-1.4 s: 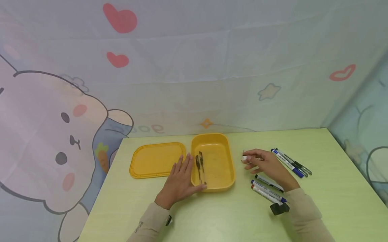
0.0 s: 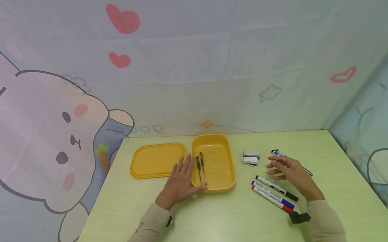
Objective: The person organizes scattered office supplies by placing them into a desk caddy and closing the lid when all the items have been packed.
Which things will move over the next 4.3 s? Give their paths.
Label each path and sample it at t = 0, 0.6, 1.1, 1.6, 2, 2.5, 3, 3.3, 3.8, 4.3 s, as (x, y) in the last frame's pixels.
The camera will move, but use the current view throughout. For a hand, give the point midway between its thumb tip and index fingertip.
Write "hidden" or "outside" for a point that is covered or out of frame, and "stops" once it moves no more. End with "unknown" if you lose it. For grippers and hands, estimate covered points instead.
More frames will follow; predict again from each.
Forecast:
right hand: (264, 158) (272, 159) (282, 161) (288, 162) (295, 161) (300, 161) (302, 162) stops

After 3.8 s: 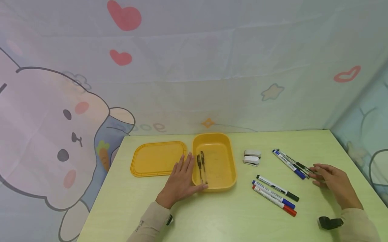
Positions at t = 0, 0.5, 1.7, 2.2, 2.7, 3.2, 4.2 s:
clear pen with black cap: (296, 162) (298, 162) (300, 161) (304, 160) (309, 158) (313, 158) (310, 159)
right hand: (303, 163) (305, 163) (307, 165) (312, 162) (315, 158) (320, 155) (319, 149)

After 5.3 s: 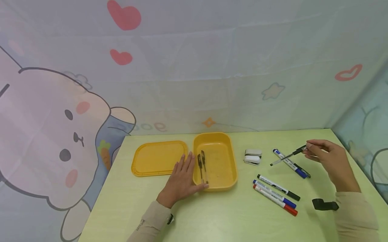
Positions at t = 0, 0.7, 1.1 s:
clear pen with black cap: (289, 155) (276, 156) hidden
right hand: (298, 143) (284, 141) unknown

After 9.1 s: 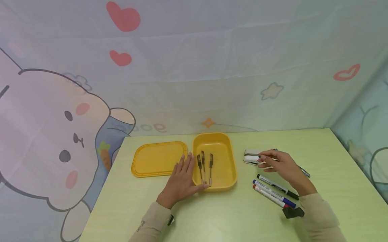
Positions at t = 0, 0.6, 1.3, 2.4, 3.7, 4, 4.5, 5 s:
right hand: (255, 154) (265, 156) (274, 156) (286, 160) (301, 162) (300, 161) (301, 161) (303, 163)

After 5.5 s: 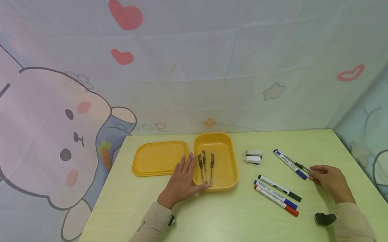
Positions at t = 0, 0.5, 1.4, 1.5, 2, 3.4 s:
clear pen with black cap: (295, 163) (297, 162) (303, 158) (304, 158) (304, 157) hidden
right hand: (302, 167) (303, 167) (311, 159) (312, 158) (314, 154) unknown

